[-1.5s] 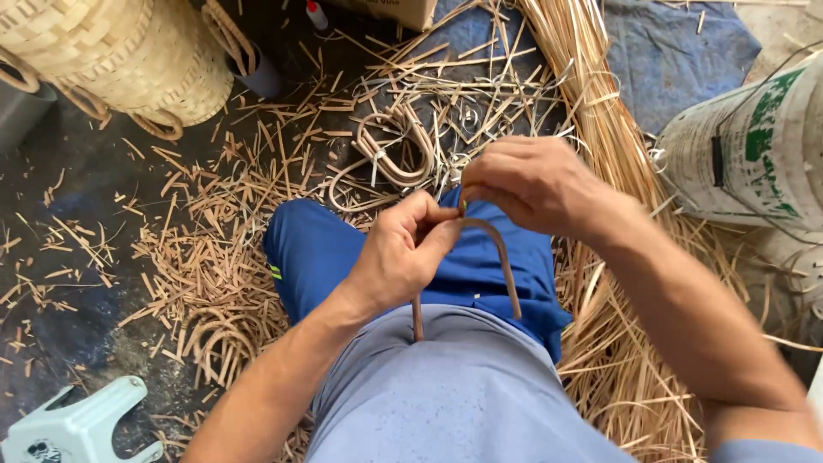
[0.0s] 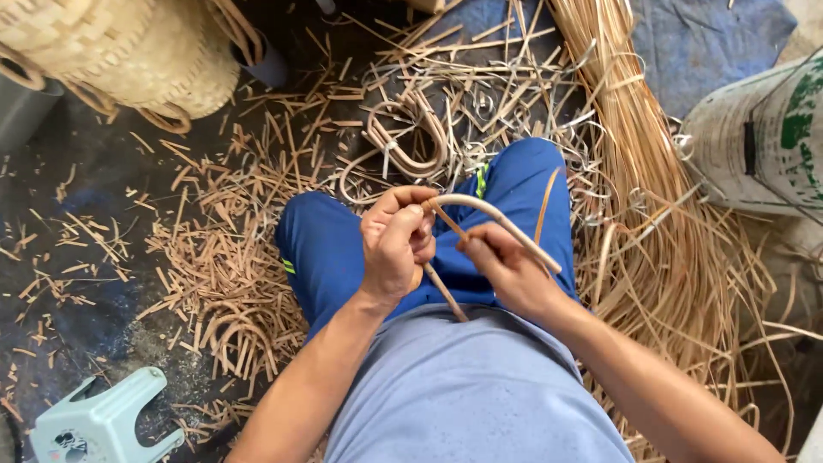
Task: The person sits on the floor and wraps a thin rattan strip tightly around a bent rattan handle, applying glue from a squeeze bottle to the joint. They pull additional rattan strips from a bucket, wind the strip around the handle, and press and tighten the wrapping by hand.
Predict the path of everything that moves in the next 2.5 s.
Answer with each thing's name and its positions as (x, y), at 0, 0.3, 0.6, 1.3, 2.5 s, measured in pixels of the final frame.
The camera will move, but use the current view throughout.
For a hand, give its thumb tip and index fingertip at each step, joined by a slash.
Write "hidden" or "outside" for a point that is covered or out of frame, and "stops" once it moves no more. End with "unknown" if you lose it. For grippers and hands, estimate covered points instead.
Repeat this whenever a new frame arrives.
bent rattan handle: (458, 199) (461, 206) (455, 206) (440, 217) (442, 220)
thin rattan strip: (454, 228) (452, 174) (452, 231) (442, 223) (486, 240)
left hand: (417, 205)/(429, 194) (436, 211)/(442, 209) (428, 214)/(440, 206) (427, 217)/(429, 215) (447, 236)/(464, 208)
right hand: (468, 239)/(458, 244) (462, 151)/(465, 150) (470, 269)/(472, 253) (461, 233)/(464, 226) (522, 256)/(473, 300)

